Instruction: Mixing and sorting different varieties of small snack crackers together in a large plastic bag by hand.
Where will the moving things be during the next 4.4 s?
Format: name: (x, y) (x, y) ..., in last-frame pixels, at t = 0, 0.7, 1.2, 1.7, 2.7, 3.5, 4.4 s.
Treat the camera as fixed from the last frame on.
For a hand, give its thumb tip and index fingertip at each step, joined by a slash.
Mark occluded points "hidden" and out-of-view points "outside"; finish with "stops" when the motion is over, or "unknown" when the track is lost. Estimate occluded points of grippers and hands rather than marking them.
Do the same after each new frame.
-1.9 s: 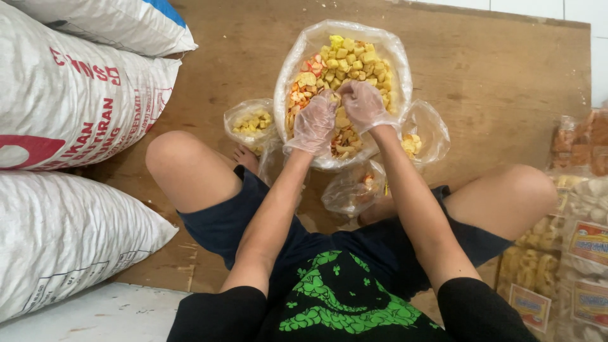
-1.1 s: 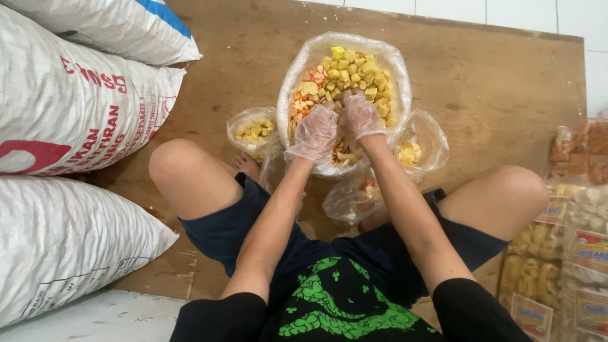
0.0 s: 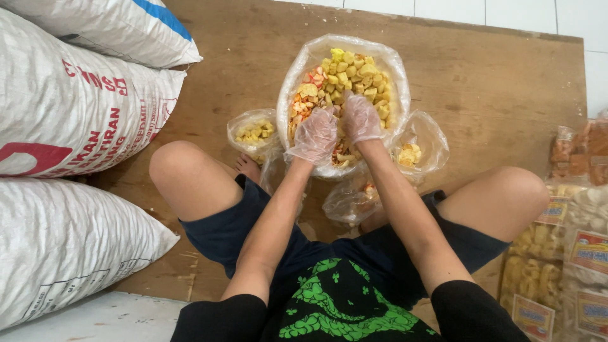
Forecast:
pale yellow cracker piece: hidden hidden hidden hidden (317, 107) (263, 100) hidden
left hand: (337, 116)/(330, 116) (328, 111)/(322, 105) (273, 132)/(270, 123) (254, 136)/(251, 124) (312, 105)/(311, 89) (246, 107)/(240, 97) (250, 108)/(242, 93)
right hand: (347, 109)/(346, 106) (332, 117)/(333, 112) (321, 123)/(320, 106) (320, 123)/(320, 109) (321, 98)/(309, 102) (261, 110)/(265, 98) (267, 100)/(265, 95)

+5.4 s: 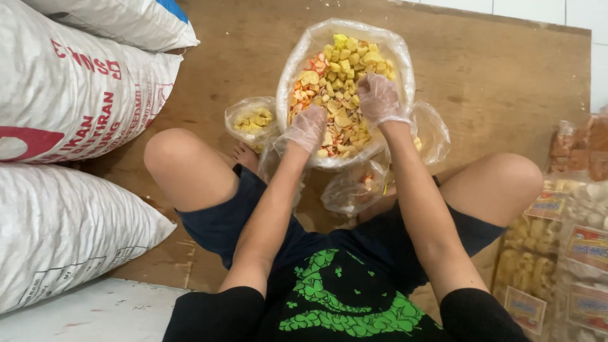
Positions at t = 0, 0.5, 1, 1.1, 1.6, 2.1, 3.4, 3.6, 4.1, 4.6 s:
small bunch of yellow crackers: hidden hidden hidden hidden hidden (309, 87) (242, 91) (241, 91) (243, 90) hidden
left hand: (312, 127)/(314, 124) (316, 117)/(317, 122) (319, 119)/(318, 121) (322, 116)/(321, 120) (324, 111)/(325, 115) (302, 96)/(303, 100) (232, 95)/(233, 93) (233, 96)/(233, 93) (237, 92)/(234, 85) (283, 85)/(286, 79)
right hand: (358, 91)/(357, 88) (358, 105)/(353, 102) (350, 100)/(347, 93) (348, 102)/(343, 94) (331, 101)/(327, 88) (307, 93)/(308, 76) (247, 95)/(241, 81) (247, 95)/(242, 80) (252, 93)/(246, 80) (309, 75)/(304, 66)

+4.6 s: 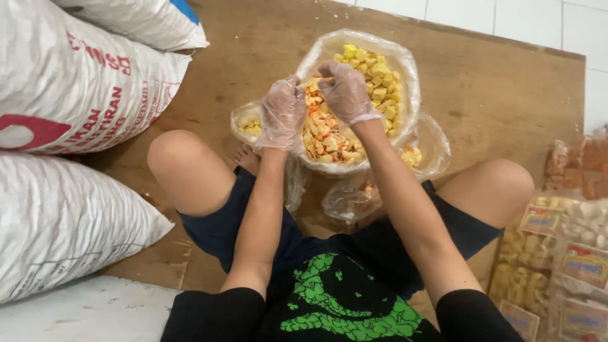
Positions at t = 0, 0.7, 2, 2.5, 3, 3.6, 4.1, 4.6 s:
left hand: (297, 89)/(299, 82) (334, 119)/(340, 119) (323, 120)/(326, 125) (325, 124)/(322, 122) (324, 118)/(323, 117) (330, 114)/(329, 117) (337, 106)/(337, 109) (332, 107)/(342, 100)
right hand: (322, 81)/(318, 72) (345, 125)/(348, 116) (346, 124)/(339, 112) (331, 130)/(331, 126) (331, 132)/(333, 132) (329, 124)/(329, 122) (333, 119)/(337, 113) (335, 109)/(337, 96)

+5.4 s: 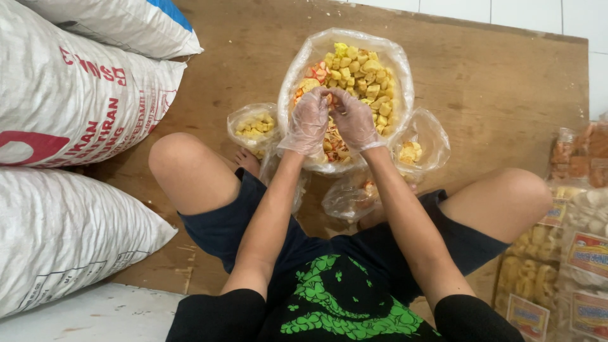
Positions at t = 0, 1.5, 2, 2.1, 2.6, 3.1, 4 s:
red and white cracker piece: (330, 99) (347, 105) (381, 150) (385, 161) hidden hidden hidden
left hand: (324, 99)/(330, 94) (351, 110)/(346, 107) (386, 153)/(380, 149) (385, 163)/(379, 157) (388, 180)/(383, 169) (387, 181)/(381, 168) (315, 116)/(320, 115)
right hand: (332, 109)/(329, 89) (355, 105)/(349, 99) (387, 153)/(384, 149) (392, 160)/(389, 155) (394, 169)/(395, 168) (396, 169)/(399, 168) (349, 132)/(345, 130)

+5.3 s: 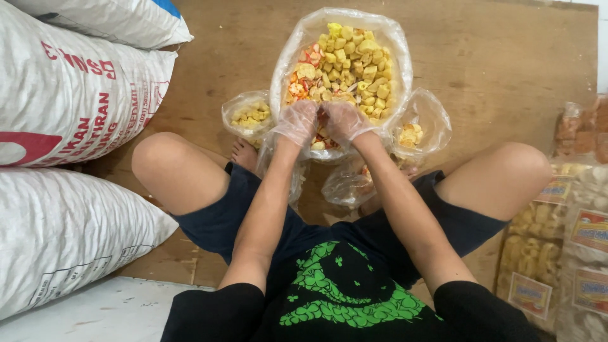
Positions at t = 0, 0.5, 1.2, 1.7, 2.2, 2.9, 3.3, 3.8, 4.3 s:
red-orange cracker piece: hidden hidden hidden hidden hidden hidden (336, 110) (376, 138) (383, 157)
left hand: (313, 113)/(318, 118) (315, 110)/(309, 113) (323, 106)/(310, 109) (272, 125)/(267, 129) (315, 109)/(313, 113) (312, 107)/(311, 111) (318, 110)/(318, 115) (373, 145)/(373, 147) (380, 158)/(377, 154)
right hand: (327, 121)/(321, 116) (322, 122)/(319, 116) (324, 121)/(323, 121) (327, 126)/(322, 123) (329, 129)/(326, 129) (326, 128)/(322, 122) (334, 119)/(333, 112) (378, 150)/(379, 144) (387, 163)/(392, 156)

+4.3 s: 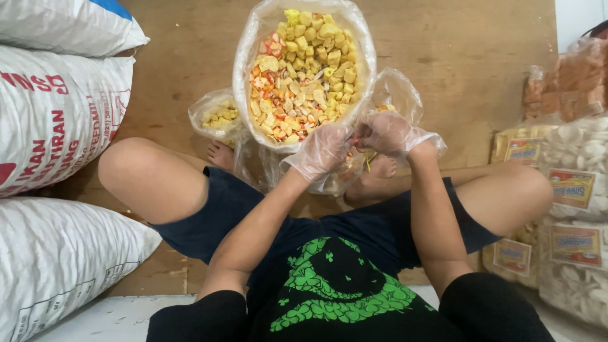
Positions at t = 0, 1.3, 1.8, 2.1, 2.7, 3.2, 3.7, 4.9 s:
left hand: (353, 143)/(350, 139) (287, 94)/(294, 88) (286, 104)/(293, 99) (286, 106)/(292, 105) (292, 111)/(291, 110) (292, 113)/(290, 113) (293, 113)/(293, 115) (359, 52)/(355, 44)
right hand: (360, 147)/(364, 139) (324, 105)/(322, 100) (314, 104)/(305, 94) (307, 106)/(303, 106) (306, 100)/(306, 98) (305, 102)/(305, 101) (305, 99)/(299, 97) (370, 60)/(378, 64)

